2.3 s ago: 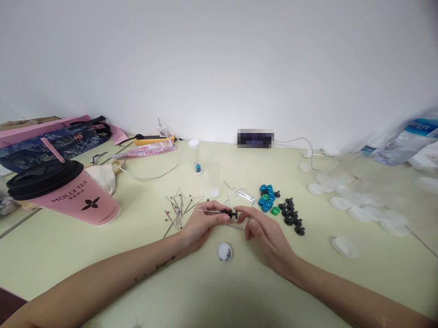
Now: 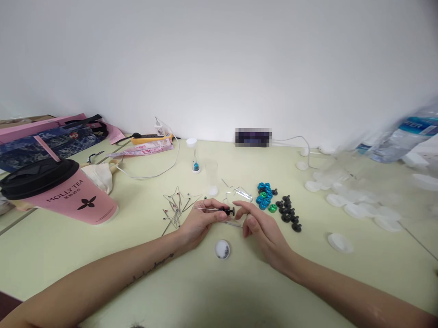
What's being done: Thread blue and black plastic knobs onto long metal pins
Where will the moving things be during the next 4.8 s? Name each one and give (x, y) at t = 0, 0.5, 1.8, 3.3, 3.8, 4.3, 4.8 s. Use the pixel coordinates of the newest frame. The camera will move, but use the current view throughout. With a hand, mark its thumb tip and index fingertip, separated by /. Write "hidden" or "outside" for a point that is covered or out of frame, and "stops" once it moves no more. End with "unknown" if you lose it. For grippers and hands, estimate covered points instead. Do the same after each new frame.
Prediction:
metal pin with black knobs: (226, 211) (226, 211) (225, 208) (225, 211) (229, 222) (232, 231) (227, 216)
left hand: (229, 215)/(226, 208) (228, 215)/(225, 207) (225, 209)/(225, 205) (228, 214)/(226, 208) (235, 230)/(235, 221) (236, 243)/(239, 229) (224, 208)/(236, 213)
right hand: (248, 215)/(234, 206) (248, 214)/(234, 205) (247, 216)/(232, 208) (248, 214)/(234, 223) (238, 227)/(236, 229) (238, 237)/(239, 246) (260, 209)/(250, 206)

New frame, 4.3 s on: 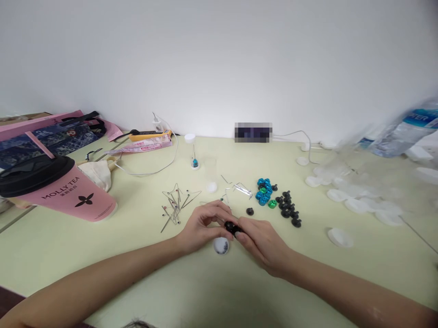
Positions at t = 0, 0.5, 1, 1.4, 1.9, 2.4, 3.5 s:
metal pin with black knobs: (231, 227) (226, 212) (223, 208) (230, 212) (233, 227) (252, 188) (225, 202)
clear plastic tube: (211, 173) (211, 173) (211, 173) (211, 173) (211, 173) (220, 184) (219, 200)
left hand: (235, 238)/(238, 225) (223, 203)/(235, 209) (226, 206)/(230, 210) (231, 212)/(231, 219) (217, 199)/(208, 180) (220, 194)/(218, 181) (228, 210)/(230, 191)
right hand: (236, 233)/(238, 241) (259, 205)/(249, 202) (254, 204)/(252, 214) (256, 206)/(247, 201) (252, 211)/(245, 216) (296, 179)/(287, 176) (257, 198)/(246, 208)

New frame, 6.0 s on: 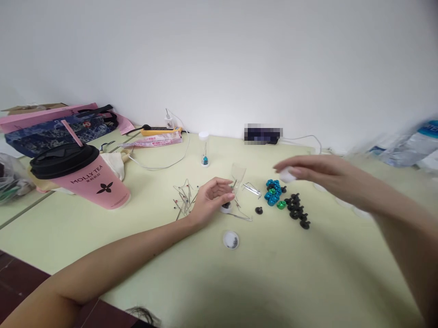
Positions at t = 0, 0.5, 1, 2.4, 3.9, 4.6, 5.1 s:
clear plastic tube: (233, 185) (237, 195) (234, 194) (228, 182) (236, 186) (242, 189) (242, 193)
white plastic cap: (287, 175) (257, 173) (253, 172) hidden (270, 197) (277, 166) (257, 179)
left hand: (235, 196)/(233, 184) (239, 202)/(242, 189) (237, 199)/(241, 186) (225, 184)/(234, 180) (233, 195)/(231, 181) (237, 201)/(241, 188) (239, 204)/(246, 190)
right hand: (282, 168)/(276, 170) (270, 163)/(251, 171) (257, 173)/(250, 163) (257, 177)/(249, 179) (254, 200)/(257, 209) (272, 166)/(260, 163) (255, 176)/(240, 175)

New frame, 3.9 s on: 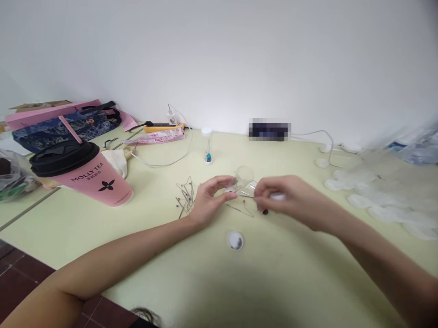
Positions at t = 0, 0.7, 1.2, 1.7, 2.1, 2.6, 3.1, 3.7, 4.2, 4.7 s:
metal pin with black knobs: hidden (235, 206) hidden hidden hidden hidden (228, 188) (227, 187) (212, 171) (202, 160)
clear plastic tube: (240, 185) (246, 188) (247, 192) (245, 194) (246, 195) (246, 188) (247, 186) (245, 188) (209, 152) (202, 154)
white plastic cap: (277, 197) (286, 164) (263, 178) (260, 182) (260, 181) (260, 180) (270, 180) (266, 182) (209, 138) (201, 140)
left hand: (237, 194)/(235, 179) (241, 201)/(246, 187) (243, 204)/(251, 189) (242, 203)/(250, 194) (242, 204)/(250, 192) (244, 201)/(251, 185) (243, 198)/(247, 180) (241, 199)/(245, 181) (213, 159)/(211, 150) (206, 160)/(202, 153)
right hand: (259, 200)/(262, 209) (280, 164)/(267, 161) (261, 174)/(245, 174) (254, 184)/(241, 177) (254, 191)/(241, 183) (258, 186)/(249, 171) (269, 186)/(257, 175) (268, 188)/(253, 180) (360, 147)/(367, 153) (257, 153)/(258, 163)

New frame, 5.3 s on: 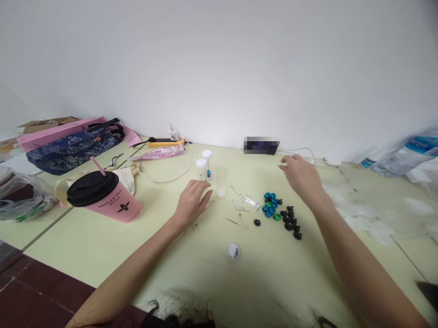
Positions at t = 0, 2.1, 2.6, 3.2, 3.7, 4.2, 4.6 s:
blue plastic knob: hidden hidden hidden (237, 222) (232, 223) (227, 228) (227, 227)
long metal pin: hidden (213, 194) (214, 197) (216, 197) (224, 208) (227, 218) (226, 219)
left hand: (210, 192)/(212, 189) (200, 194)/(209, 194) (204, 197)/(212, 197) (205, 198)/(212, 199) (211, 208)/(221, 209) (221, 219)/(226, 220) (219, 219)/(225, 220)
right hand: (280, 165)/(280, 164) (230, 206)/(228, 207) unknown

